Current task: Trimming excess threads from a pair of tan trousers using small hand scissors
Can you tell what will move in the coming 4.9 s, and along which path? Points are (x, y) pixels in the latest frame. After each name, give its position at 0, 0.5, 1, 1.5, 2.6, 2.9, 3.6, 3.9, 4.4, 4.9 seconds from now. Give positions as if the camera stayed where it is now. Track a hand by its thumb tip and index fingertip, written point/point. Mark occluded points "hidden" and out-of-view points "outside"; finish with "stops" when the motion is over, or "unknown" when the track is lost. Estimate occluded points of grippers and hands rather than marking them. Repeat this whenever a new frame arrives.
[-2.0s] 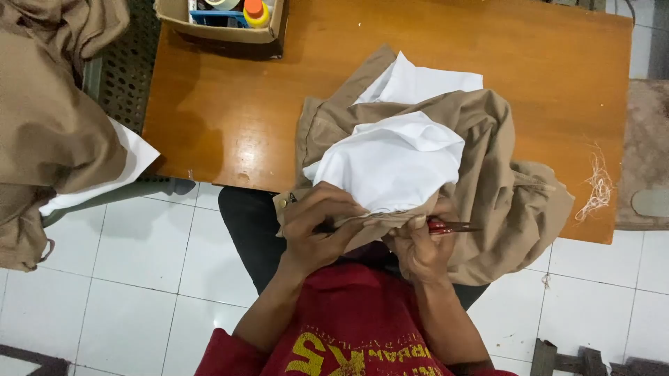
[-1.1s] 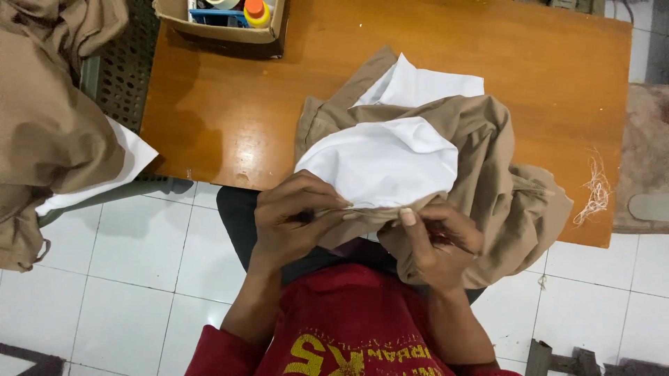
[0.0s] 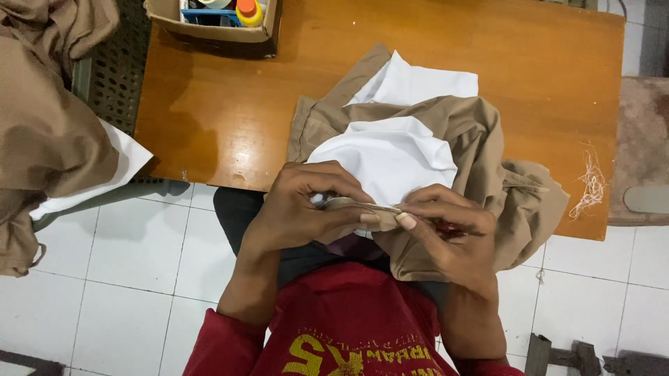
small red thread scissors: (447, 229) (442, 249) (432, 234) (437, 233) (430, 223) (429, 221) (426, 221) (441, 232) (448, 246) (465, 255)
left hand: (372, 216)/(370, 202) (364, 227)/(363, 218) (360, 220)/(359, 207) (363, 222)/(362, 209) (366, 237)/(367, 221) (365, 235)/(368, 217) (371, 225)/(365, 179) (283, 206)/(248, 192) (322, 208)/(306, 206) (335, 172)/(333, 178)
right hand: (398, 214)/(394, 211) (403, 221)/(389, 229) (395, 207)/(387, 212) (394, 209)/(394, 204) (387, 207)/(386, 220) (390, 207)/(386, 215) (380, 203)/(376, 211) (396, 207)/(396, 215) (411, 214)/(408, 221) (425, 230)/(423, 234)

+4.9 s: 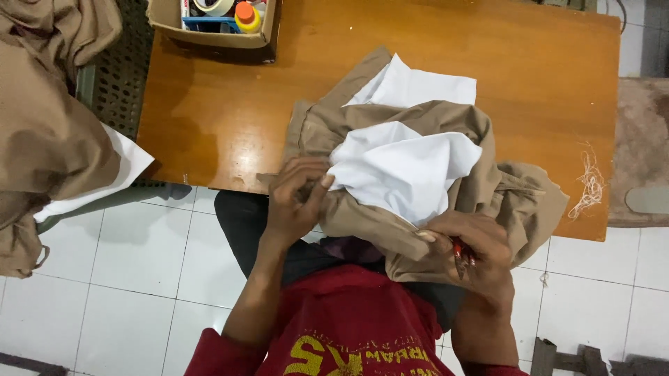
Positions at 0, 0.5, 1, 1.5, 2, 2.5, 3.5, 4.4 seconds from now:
small red thread scissors: (461, 254) (472, 270) (442, 252) (451, 254) (465, 243) (481, 226) (431, 234) (435, 243)
left hand: (333, 173)/(332, 179) (275, 138)/(282, 155) (381, 237)/(370, 246) (384, 233)/(381, 250) (387, 236)/(376, 252) (396, 246)/(379, 264) (399, 249)/(387, 262) (367, 226)/(358, 204)
right hand: (421, 229)/(419, 234) (435, 238)/(438, 241) (408, 220)/(407, 230) (419, 221)/(413, 227) (431, 205)/(425, 210) (455, 184)/(450, 188) (395, 214)/(391, 218) (406, 212)/(405, 218)

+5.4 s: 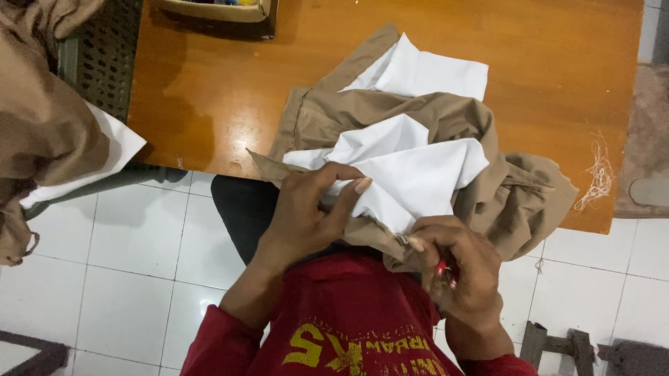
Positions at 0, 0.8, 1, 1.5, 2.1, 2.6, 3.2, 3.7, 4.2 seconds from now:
small red thread scissors: (444, 273) (442, 265) (442, 260) (429, 279) (415, 272) (431, 270) (394, 269) (402, 287) (413, 284)
left hand: (364, 185)/(360, 181) (366, 237)/(373, 210) (378, 233)/(385, 205) (379, 233)/(388, 201) (383, 234)/(389, 200) (366, 206)/(384, 189) (365, 203)/(380, 178) (359, 179)/(371, 163) (368, 211)/(370, 164)
right hand: (419, 239)/(418, 238) (432, 218)/(432, 218) (430, 211)/(431, 216) (403, 226)/(406, 234) (373, 251)/(407, 216) (405, 239)/(409, 233) (385, 236)/(381, 228) (392, 265)/(383, 254) (400, 252)/(390, 244)

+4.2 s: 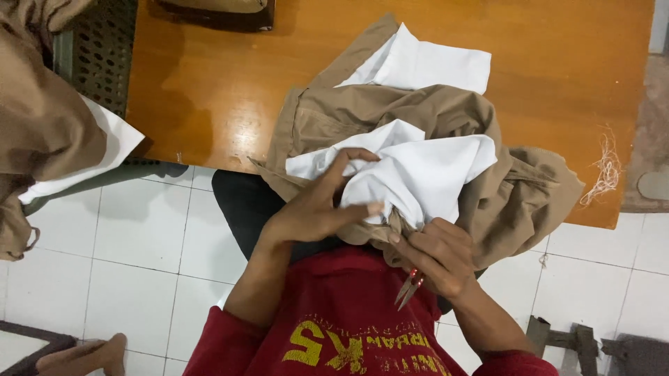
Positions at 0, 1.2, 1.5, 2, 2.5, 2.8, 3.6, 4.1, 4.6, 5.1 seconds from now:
small red thread scissors: (413, 282) (429, 229) (439, 232) (433, 240) (448, 231) (454, 222) (440, 232) (416, 227) (432, 207) (436, 186)
left hand: (367, 207)/(370, 160) (360, 211)/(360, 162) (375, 209)/(354, 184) (379, 201)/(377, 177) (381, 197)/(374, 198) (374, 191)/(352, 210) (389, 202)/(374, 208) (366, 192)/(362, 185) (380, 208)/(365, 187) (381, 196)/(368, 175)
right hand: (400, 249)/(390, 241) (404, 212)/(396, 204) (417, 197)/(409, 202) (405, 207)/(407, 209) (408, 211)/(407, 217) (416, 202)/(413, 208) (410, 231)/(401, 200) (397, 197)/(390, 194) (396, 190)/(398, 189) (398, 191)/(395, 187)

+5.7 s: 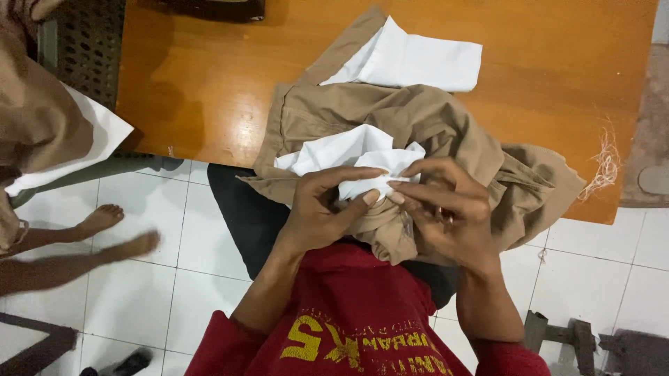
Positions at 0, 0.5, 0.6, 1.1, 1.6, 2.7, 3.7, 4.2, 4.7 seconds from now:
tan trousers with white pockets: (412, 153) (410, 156) (410, 157) (409, 155) (406, 156) (396, 155) stops
small red thread scissors: (443, 213) (452, 206) (450, 206) (436, 211) (434, 199) (413, 202) (404, 207) (411, 197) (436, 191)
left hand: (378, 195)/(382, 172) (373, 203)/(382, 183) (372, 204)/(380, 184) (369, 206)/(373, 192) (382, 205)/(385, 197) (380, 186)/(385, 191) (383, 194)/(388, 199) (384, 190)/(388, 194) (380, 185)/(381, 194)
right hand: (394, 191)/(389, 182) (405, 192)/(402, 196) (402, 192)/(398, 194) (400, 187)/(397, 189) (388, 188)/(385, 188) (401, 211)/(391, 190) (399, 220)/(385, 204) (398, 215)/(385, 200) (425, 215)/(411, 194)

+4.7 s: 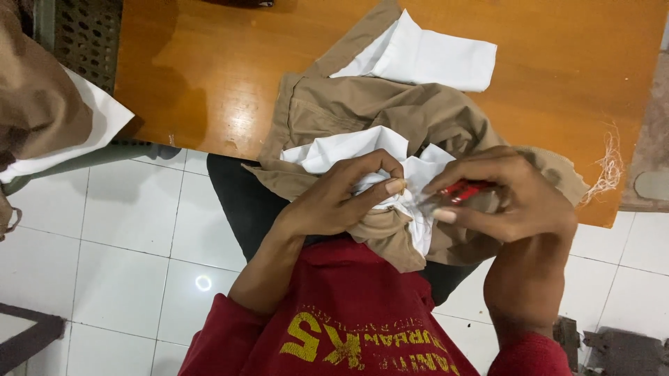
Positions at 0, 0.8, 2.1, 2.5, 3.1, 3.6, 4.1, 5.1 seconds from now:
small red thread scissors: (454, 191) (464, 186) (638, 183) (447, 247) (479, 226) (481, 203) (476, 252) (471, 252)
left hand: (399, 183)/(399, 192) (389, 182)/(399, 181) (382, 235)/(392, 159) (372, 217)/(394, 155) (368, 216)/(394, 165) (376, 212)/(381, 180) (413, 232)/(410, 192) (406, 222)/(411, 178)
right hand: (441, 215)/(427, 193) (420, 187)/(421, 185) (619, 161)/(614, 159) (395, 242)/(413, 213) (440, 228)/(437, 229) (440, 204)/(443, 195) (429, 228)/(440, 218) (440, 220)/(436, 216)

